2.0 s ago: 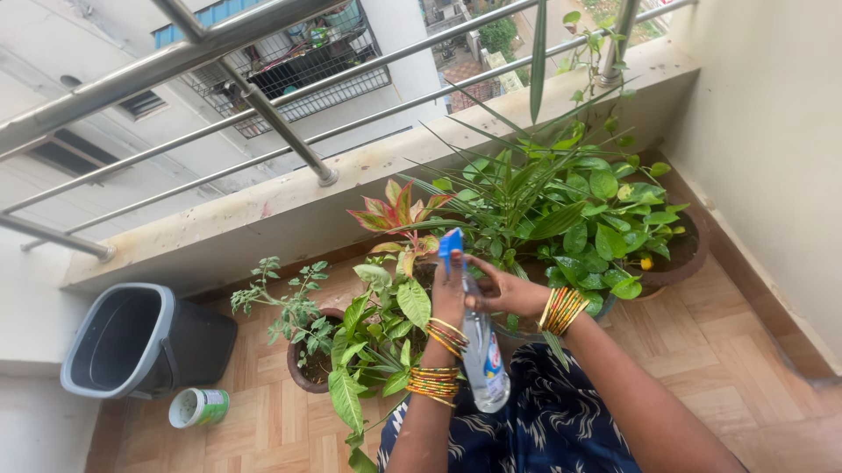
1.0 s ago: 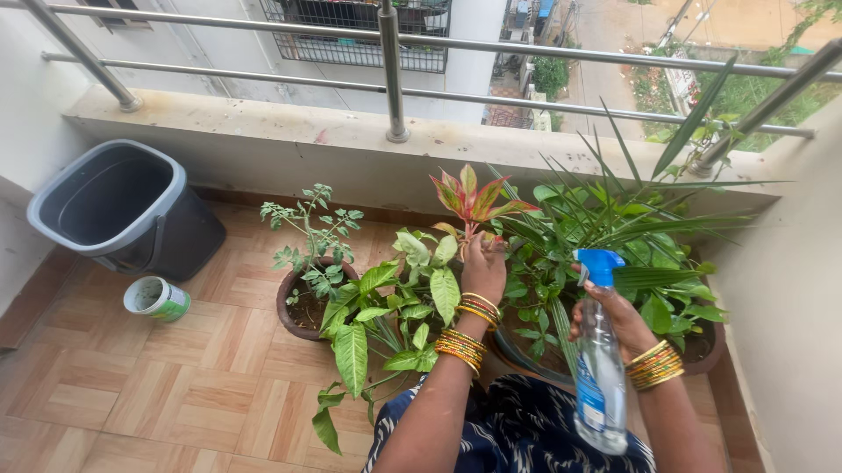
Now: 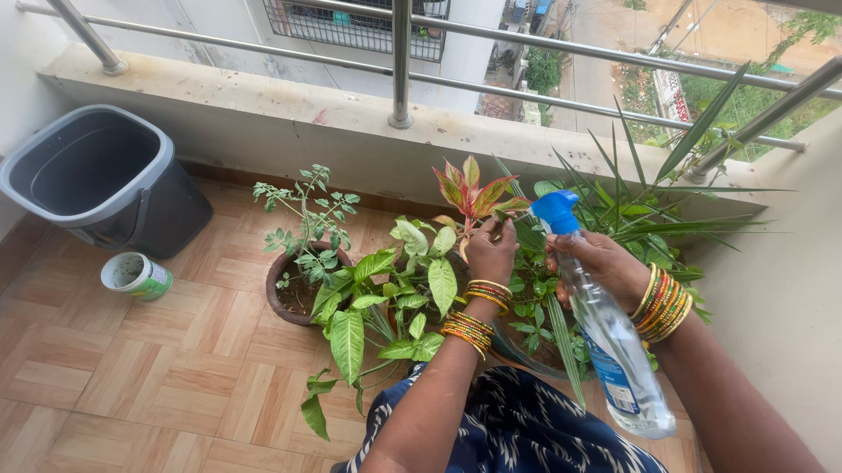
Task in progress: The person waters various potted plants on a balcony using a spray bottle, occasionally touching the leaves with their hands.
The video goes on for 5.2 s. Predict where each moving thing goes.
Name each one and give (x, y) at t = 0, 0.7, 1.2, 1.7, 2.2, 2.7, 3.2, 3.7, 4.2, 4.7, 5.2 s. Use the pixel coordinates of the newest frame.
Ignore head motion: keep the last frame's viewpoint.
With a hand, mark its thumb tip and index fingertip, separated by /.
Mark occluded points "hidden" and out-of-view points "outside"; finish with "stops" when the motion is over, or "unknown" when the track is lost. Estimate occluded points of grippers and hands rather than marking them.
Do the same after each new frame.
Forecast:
clear spray bottle with blue nozzle: (603, 325) (638, 340) (612, 352) (579, 375) (585, 387) (592, 388) (593, 382) (592, 379) (592, 371) (589, 365) (583, 362)
left hand: (509, 222)/(511, 214) (519, 230)/(513, 224) (509, 259)/(513, 256) (502, 297)/(501, 278) (524, 294)/(526, 291) (541, 293)/(549, 291) (535, 295)/(534, 285) (538, 294)/(531, 287) (524, 285)/(510, 291) (510, 264)/(505, 269) (523, 264)/(522, 260)
right hand: (557, 237)/(547, 251) (592, 254)/(581, 264) (581, 273)/(574, 282) (550, 296)/(544, 308) (556, 308)/(549, 320) (567, 308)/(559, 319) (573, 305)/(562, 315) (573, 300)/(564, 313) (578, 297)/(566, 305) (574, 290)/(563, 300) (570, 285)/(560, 296)

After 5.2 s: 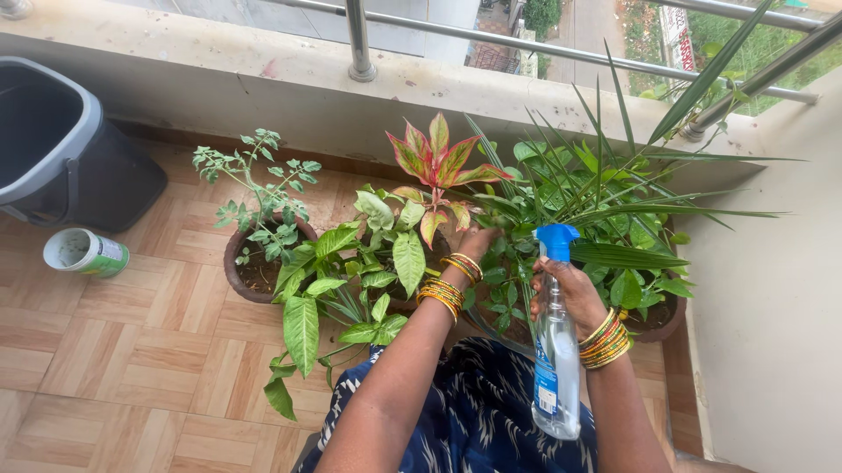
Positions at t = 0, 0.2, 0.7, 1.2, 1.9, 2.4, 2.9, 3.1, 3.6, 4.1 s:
clear spray bottle with blue nozzle: (555, 339) (553, 340) (552, 353) (552, 351) (557, 349) (567, 345) stops
left hand: (500, 229)/(499, 224) (497, 232)/(503, 229) (503, 260)/(514, 238) (520, 258)/(515, 224) (503, 261)/(509, 235) (491, 256)/(503, 242) (491, 258)/(498, 241) (495, 255)/(492, 234) (519, 245)/(483, 222) (529, 260)/(521, 225)
right hand: (546, 259)/(535, 269) (541, 264)/(528, 268) (533, 273)/(525, 279) (543, 272)/(530, 272) (545, 268)/(535, 275) (559, 268)/(548, 272) stops

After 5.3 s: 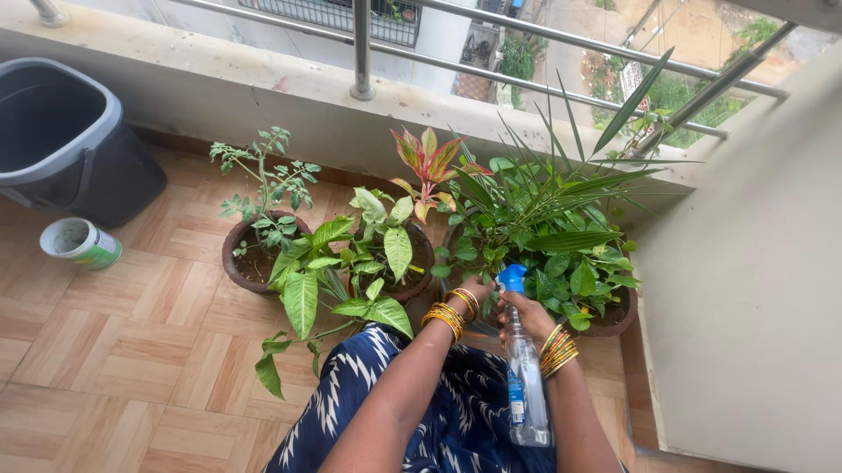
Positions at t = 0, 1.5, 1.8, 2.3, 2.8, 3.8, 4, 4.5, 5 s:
clear spray bottle with blue nozzle: (524, 361) (524, 351) (521, 351) (525, 350) (574, 349) (561, 307) (581, 296) (578, 291) (573, 296)
left hand: (498, 281)/(487, 281) (477, 280)/(480, 279) (479, 283)/(481, 280) (474, 275)/(474, 271) (509, 284)/(498, 272) (584, 268)/(584, 283) (615, 264)/(606, 267) (612, 244)/(607, 250) (609, 239)/(599, 262)
right hand: (504, 293)/(502, 306) (514, 284)/(508, 294) (512, 284)/(506, 293) (520, 284)/(516, 295) (596, 284)/(582, 296) (605, 257)/(585, 249) (684, 283)/(660, 274) (630, 253)/(605, 248) (613, 250)/(591, 246)

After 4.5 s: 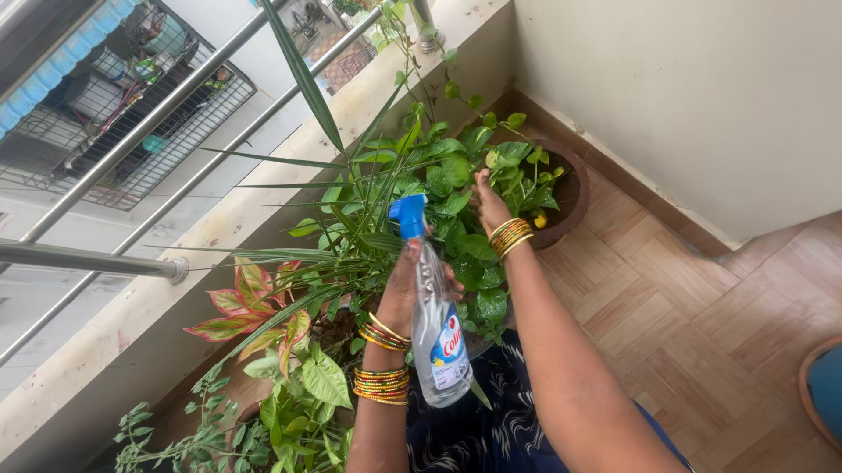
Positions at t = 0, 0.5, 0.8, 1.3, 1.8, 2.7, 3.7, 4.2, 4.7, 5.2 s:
clear spray bottle with blue nozzle: (433, 311) (432, 321) (434, 322) (434, 328) (436, 351) (447, 363) (462, 358) (469, 358) stops
left hand: (410, 248)/(433, 232) (405, 244)/(434, 253) (412, 245)/(441, 252) (423, 249)/(442, 260) (425, 266)/(442, 281) (441, 277)/(459, 291) (466, 277)/(477, 290) (469, 274)/(483, 286) (457, 271)/(472, 283) (474, 277)/(486, 289)
right hand: (489, 171)/(480, 172) (476, 179)/(471, 177) (476, 178)/(471, 182) (456, 193)/(463, 185) (462, 209)/(462, 211) (457, 236)/(452, 229) (479, 221)/(473, 225) (476, 222)/(474, 235) (479, 229)/(473, 237) (477, 235)/(471, 238)

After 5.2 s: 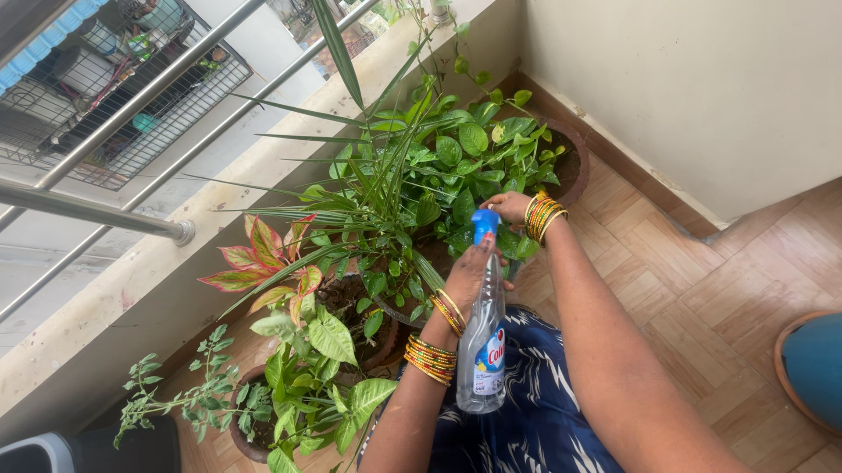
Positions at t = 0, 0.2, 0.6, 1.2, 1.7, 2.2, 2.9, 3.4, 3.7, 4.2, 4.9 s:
clear spray bottle with blue nozzle: (483, 319) (484, 321) (485, 327) (486, 321) (477, 321) (471, 324) (452, 332) (462, 351) (458, 363) (460, 393) (460, 373)
left hand: (488, 239)/(498, 254) (495, 244)/(504, 256) (495, 245)/(504, 259) (489, 238)/(503, 259) (480, 237)/(493, 258) (477, 246)/(489, 262) (453, 249)/(467, 269) (478, 273)/(484, 288) (479, 286)/(485, 298) (470, 306)/(481, 325) (469, 291)/(480, 308)
right hand: (487, 207)/(481, 211) (494, 195)/(486, 191) (525, 219)/(524, 221) (513, 211)/(504, 220) (512, 208)/(504, 221) (498, 213)/(516, 191) (511, 212)/(537, 194) (505, 249)/(496, 247) (511, 285)/(495, 284) (502, 285)/(483, 276) (479, 258)/(473, 263)

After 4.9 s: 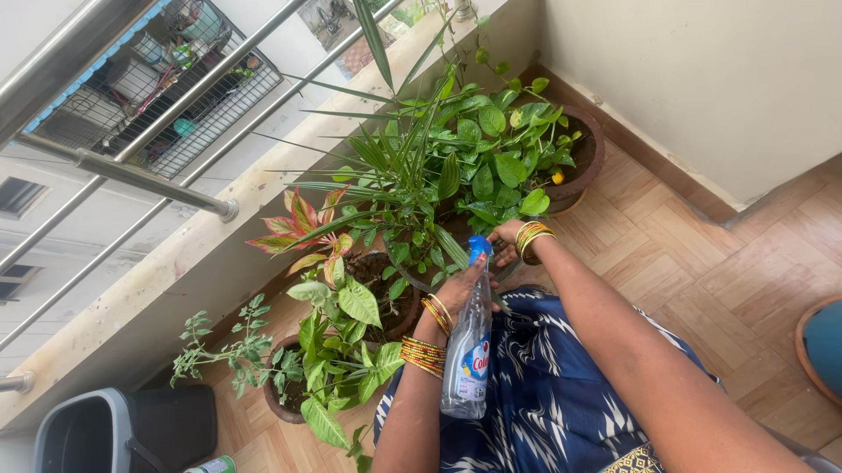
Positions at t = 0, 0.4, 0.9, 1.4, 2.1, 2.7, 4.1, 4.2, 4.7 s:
clear spray bottle with blue nozzle: (471, 334) (471, 330) (472, 327) (473, 328) (448, 319) (442, 314) (445, 308) (444, 305) (461, 291)
left hand: (479, 257)/(490, 278) (472, 255)/(487, 274) (479, 253)/(487, 273) (480, 252)/(487, 273) (436, 243)/(452, 265) (436, 241)/(455, 249) (439, 240)/(443, 246) (436, 239)/(440, 244) (434, 233)/(405, 234)
right hand: (491, 238)/(486, 243) (494, 239)/(491, 245) (492, 243)/(489, 247) (492, 243)/(490, 246) (454, 225)/(443, 216) (454, 225)/(448, 229) (464, 211)/(465, 206) (469, 201)/(474, 195) (440, 213)/(436, 228)

